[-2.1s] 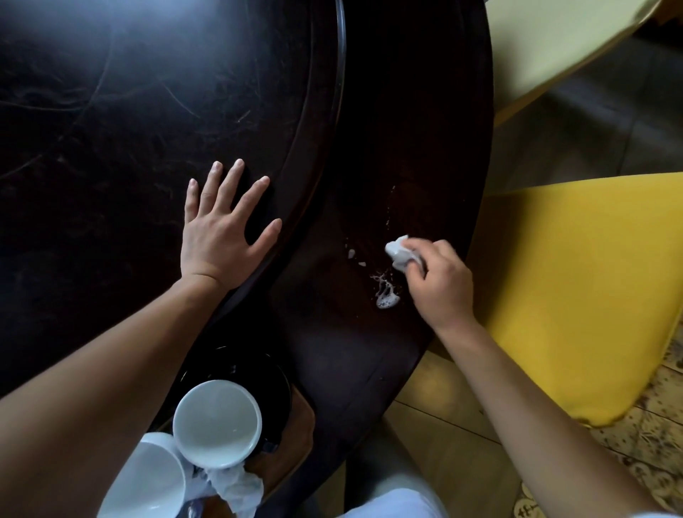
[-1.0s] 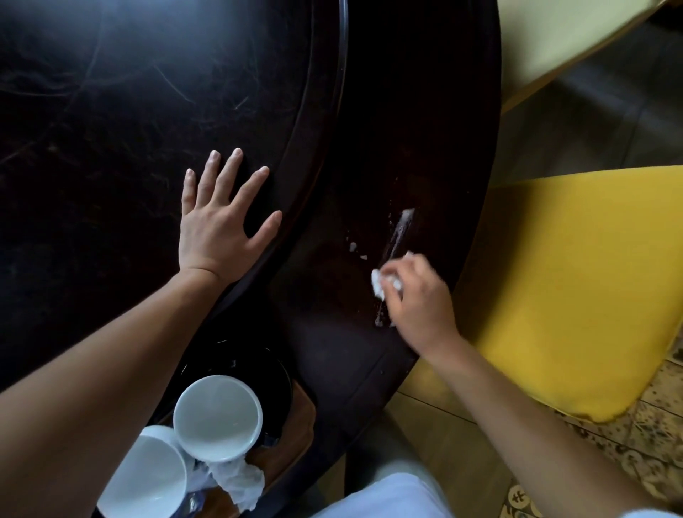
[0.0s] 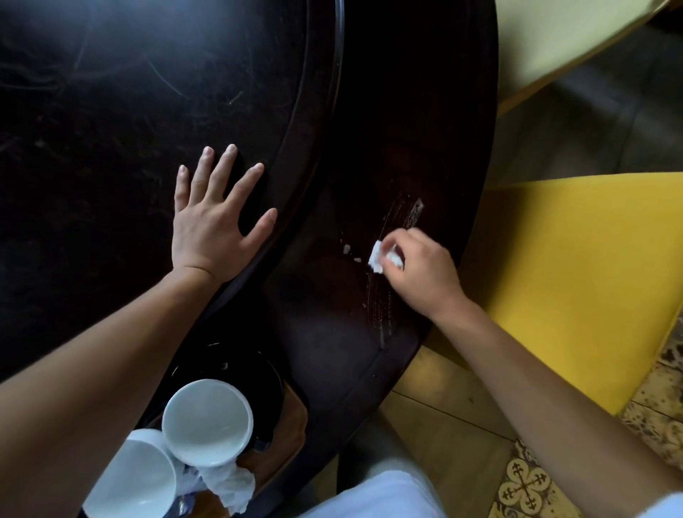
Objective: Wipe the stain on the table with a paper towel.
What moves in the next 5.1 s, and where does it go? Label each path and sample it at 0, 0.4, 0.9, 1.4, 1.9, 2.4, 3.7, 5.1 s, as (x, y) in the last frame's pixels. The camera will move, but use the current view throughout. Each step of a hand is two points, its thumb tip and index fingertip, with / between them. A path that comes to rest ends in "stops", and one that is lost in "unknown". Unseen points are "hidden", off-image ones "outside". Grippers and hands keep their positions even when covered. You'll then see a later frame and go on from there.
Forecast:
small crumpled white paper towel: (383, 257) (410, 179) (399, 195) (370, 269) (388, 194) (396, 204) (338, 257) (396, 331)
right hand: (385, 257)/(387, 251) (421, 157)/(431, 156) (407, 198)/(411, 185) (378, 273)/(384, 269) (395, 198)/(396, 193) (405, 213)/(404, 200) (347, 260)/(344, 251) (404, 344)/(402, 337)

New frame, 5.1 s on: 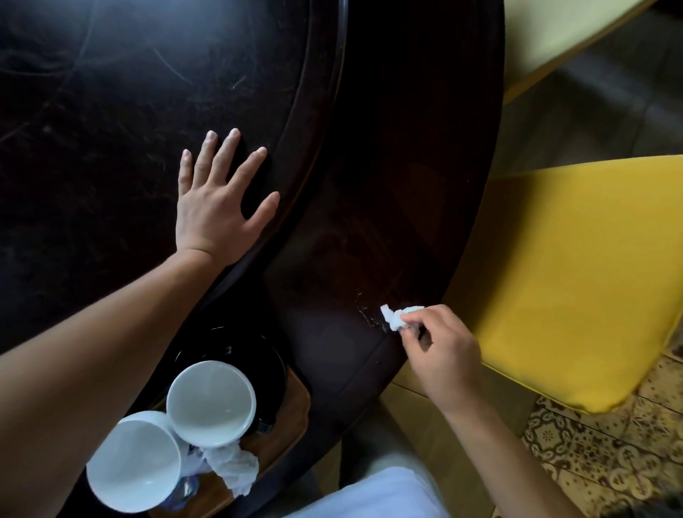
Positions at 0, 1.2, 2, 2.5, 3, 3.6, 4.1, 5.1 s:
small crumpled white paper towel: (399, 317) (355, 273) (352, 304) (369, 244) (353, 345) (350, 308) (389, 294) (332, 360)
left hand: (271, 191)/(256, 146) (269, 194)/(254, 149) (269, 194)/(254, 149) (268, 195)/(253, 151) (269, 199)/(254, 152) (186, 252)/(162, 210) (182, 254)/(160, 212) (179, 256)/(157, 214)
right hand: (407, 330)/(405, 323) (369, 273)/(369, 269) (364, 313)/(365, 310) (381, 251)/(383, 248) (368, 355)/(365, 349) (363, 320)/(363, 312) (398, 291)/(396, 283) (339, 369)/(340, 357)

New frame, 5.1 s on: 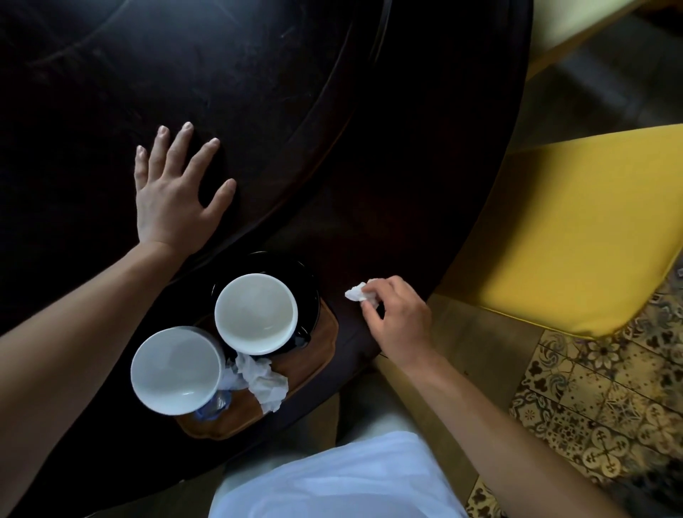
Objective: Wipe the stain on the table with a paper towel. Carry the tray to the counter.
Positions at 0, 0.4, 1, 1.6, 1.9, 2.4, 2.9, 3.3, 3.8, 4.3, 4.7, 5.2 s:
small crumpled white paper towel: (361, 294) (383, 317) (284, 388) (285, 369) (282, 364) (285, 368) (285, 368) (285, 368) (286, 366) (287, 373) (285, 380) (289, 421)
wooden tray with cups and scraps: (255, 364) (255, 364) (255, 364) (255, 364) (255, 364) (255, 364) (255, 364) (250, 357) (247, 361) (247, 367) (235, 368) (212, 400)
left hand: (227, 179)/(208, 138) (212, 181)/(197, 145) (59, 293)/(28, 262) (58, 295)/(24, 262) (59, 295)/(28, 262) (58, 403)/(5, 382) (195, 420)/(137, 399) (191, 420)/(149, 386) (185, 425)/(145, 385) (178, 434)/(141, 393) (151, 441)/(112, 389) (67, 504)/(17, 409)
right hand: (366, 302)/(368, 292) (386, 326)/(389, 320) (290, 394)/(294, 388) (297, 373)/(299, 364) (295, 367)/(297, 356) (332, 347)/(348, 307) (315, 345)/(335, 293) (318, 344)/(325, 293) (320, 354)/(322, 297) (325, 359)/(325, 304) (330, 370)/(334, 304) (366, 401)/(382, 306)

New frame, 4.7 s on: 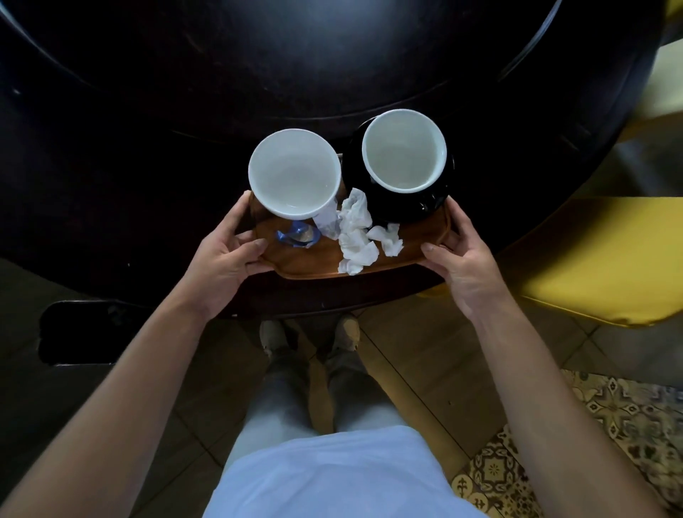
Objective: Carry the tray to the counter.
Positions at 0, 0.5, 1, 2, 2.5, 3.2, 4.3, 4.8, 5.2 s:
small crumpled white paper towel: (386, 239) (436, 212) (517, 187) (218, 187) hidden hidden hidden hidden hidden
wooden tray with cups and scraps: (349, 218) (385, 181) (440, 152) (43, 155) outside outside hidden hidden hidden
left hand: (267, 242)/(250, 197) (267, 202)/(256, 132) (278, 175)/(267, 79) outside unknown
right hand: (421, 248)/(443, 202) (487, 230)/(525, 167) (577, 212)/(630, 125) (434, 232)/outside unknown

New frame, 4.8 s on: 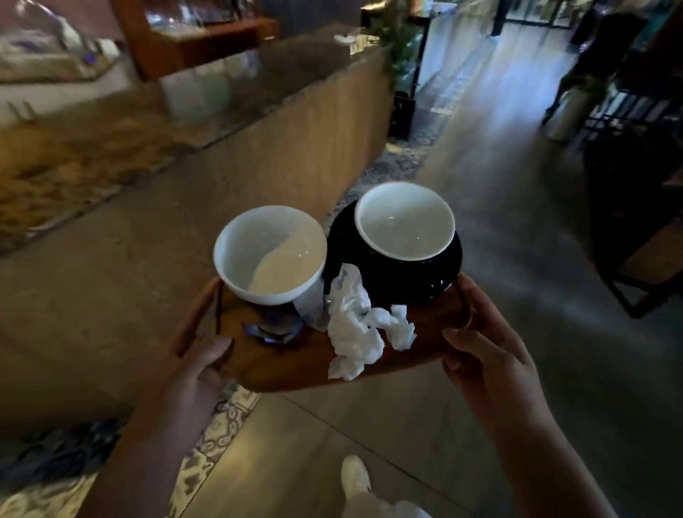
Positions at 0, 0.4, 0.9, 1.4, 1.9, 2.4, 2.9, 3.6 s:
small crumpled white paper towel: (393, 326) (295, 246) (209, 177) (127, 144) (98, 115) (33, 123) (24, 151) (23, 165)
wooden tray with cups and scraps: (341, 320) (253, 248) (173, 182) (92, 149) (68, 123) (0, 126) outside outside

